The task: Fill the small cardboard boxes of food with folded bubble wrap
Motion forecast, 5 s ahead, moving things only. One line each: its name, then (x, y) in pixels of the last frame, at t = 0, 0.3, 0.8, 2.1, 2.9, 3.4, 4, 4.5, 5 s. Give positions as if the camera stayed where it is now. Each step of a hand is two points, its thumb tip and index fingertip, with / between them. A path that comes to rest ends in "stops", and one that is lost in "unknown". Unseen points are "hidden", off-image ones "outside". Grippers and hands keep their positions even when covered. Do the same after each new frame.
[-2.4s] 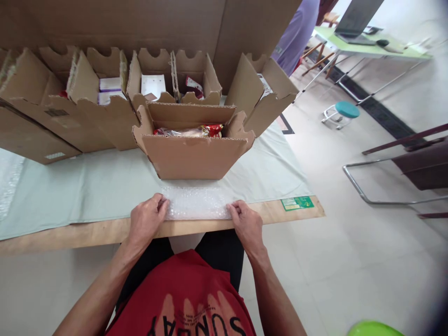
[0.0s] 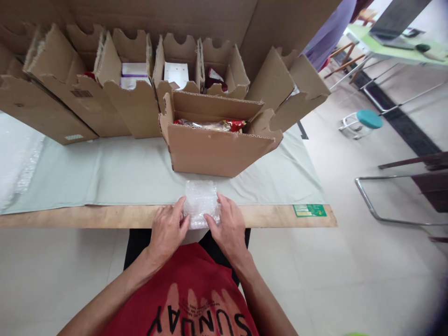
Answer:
cardboard box with red and clear snack bag: (215, 137) (215, 137) (215, 137) (215, 139) (216, 136) (223, 164) (237, 219) (305, 161) (286, 154)
bubble wrap sheet: (202, 203) (199, 203) (193, 230) (265, 127) (245, 140) (252, 171) (260, 235) (260, 203) (260, 180)
left hand: (184, 213)/(185, 198) (185, 214)/(184, 201) (192, 232)/(196, 220) (211, 164)/(224, 161) (173, 156)/(148, 124) (182, 178)/(178, 173) (180, 223)/(179, 205) (254, 143)/(252, 127) (232, 171)/(230, 157)
right hand: (209, 213)/(214, 194) (204, 224)/(195, 219) (198, 229)/(196, 237) (294, 110)/(284, 119) (300, 163)/(299, 151) (255, 188)/(257, 178) (265, 249)/(272, 239) (286, 212)/(309, 202) (283, 191)/(314, 176)

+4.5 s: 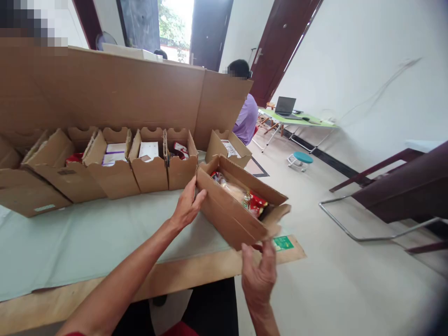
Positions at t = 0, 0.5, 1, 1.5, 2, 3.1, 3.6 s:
cardboard box with red and clear snack bag: (238, 203) (232, 197) (221, 187) (219, 180) (198, 149) stops
cardboard box with dark red food pouch: (181, 159) (181, 159) (181, 159) (181, 159) (181, 159) (179, 154) (216, 207)
bubble wrap sheet: (221, 245) (220, 222) (219, 206) (214, 200) hidden hidden hidden
left hand: (204, 194)/(202, 182) (198, 218)/(196, 204) (205, 226)/(202, 201) (201, 219)/(201, 200) (201, 224)/(200, 200) (198, 219)/(201, 206) (172, 229)/(162, 209)
right hand: (242, 250)/(255, 236) (240, 230)/(259, 212) (223, 217)/(230, 203) (225, 211)/(227, 196) (222, 205)/(225, 205) (183, 164)/(181, 162) (261, 229)/(258, 217)

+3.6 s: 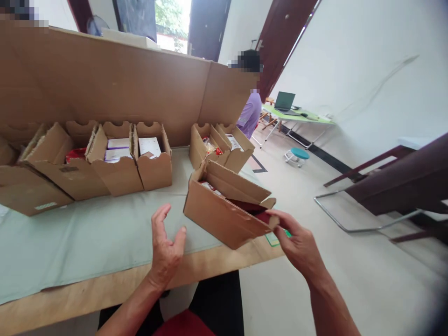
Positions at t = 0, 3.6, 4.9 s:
cardboard box with dark red food pouch: (227, 205) (229, 178) (229, 178)
left hand: (181, 227)/(171, 207) outside (53, 261)/(54, 263)

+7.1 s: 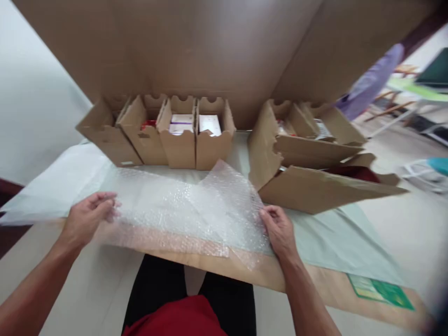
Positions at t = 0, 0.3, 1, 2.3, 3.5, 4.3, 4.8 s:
bubble wrap sheet: (231, 213) (230, 213) (227, 214) (240, 241) (235, 239) (223, 249) (221, 226)
bubble wrap sheet: (165, 213) (140, 204) (96, 189) stops
right hand: (258, 210)/(261, 213) (253, 212)/(257, 213) (252, 217)/(255, 216) (289, 269)/(281, 271) (275, 253)/(276, 252) (230, 292)/(224, 280) (233, 275)/(238, 247)

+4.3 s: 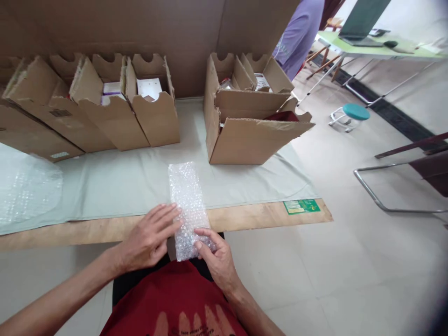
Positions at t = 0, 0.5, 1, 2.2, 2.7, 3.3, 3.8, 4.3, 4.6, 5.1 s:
cardboard box with dark red food pouch: (255, 131) (255, 131) (255, 131) (255, 131) (255, 131) (255, 131) (259, 129) (258, 127) (261, 124) (258, 132)
bubble wrap sheet: (188, 210) (183, 191) (181, 189) (179, 196) (187, 203) (235, 189) (343, 105) (251, 140) (243, 147) (227, 161)
left hand: (165, 229)/(184, 219) (174, 206)/(176, 191) (168, 203)/(170, 188) (171, 198)/(174, 186) (175, 203)/(172, 188) (217, 170)/(220, 150) (226, 151)/(237, 154) (229, 148)/(238, 151) (222, 147)/(227, 122) (237, 138)/(223, 118)
right hand: (196, 241)/(192, 234) (195, 226)/(194, 203) (187, 221)/(179, 204) (183, 200)/(182, 180) (185, 198)/(193, 198) (247, 187)/(248, 191) (369, 95)/(370, 94) (264, 137)/(250, 136) (314, 123)/(300, 121) (282, 141)/(278, 129)

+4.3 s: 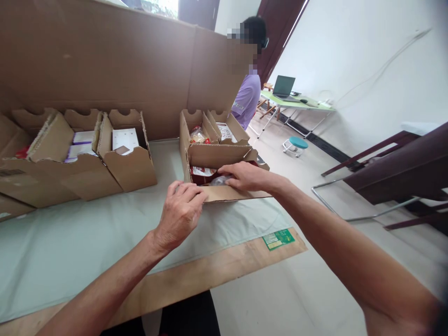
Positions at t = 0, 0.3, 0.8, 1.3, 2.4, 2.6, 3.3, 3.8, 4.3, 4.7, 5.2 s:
cardboard box with dark red food pouch: (224, 174) (224, 176) (225, 177) (159, 228) (152, 227) (184, 213) (185, 192) (183, 181) (180, 176) stops
bubble wrap sheet: (221, 181) (214, 189) (200, 207) (181, 232) (180, 226) (183, 218) (191, 201) (187, 193) (185, 188) (183, 185) (172, 183)
left hand: (200, 197)/(209, 198) (193, 197)/(195, 176) (207, 184)/(194, 163) (122, 262)/(121, 244) (99, 275)/(89, 231) (122, 230)/(119, 193) (158, 199)/(156, 182) (165, 205)/(162, 183) (165, 208)/(161, 182) (148, 188)/(145, 169) (126, 149)/(132, 147)
right hand: (231, 179)/(219, 178) (265, 173)/(255, 170) (245, 184)/(241, 170) unknown

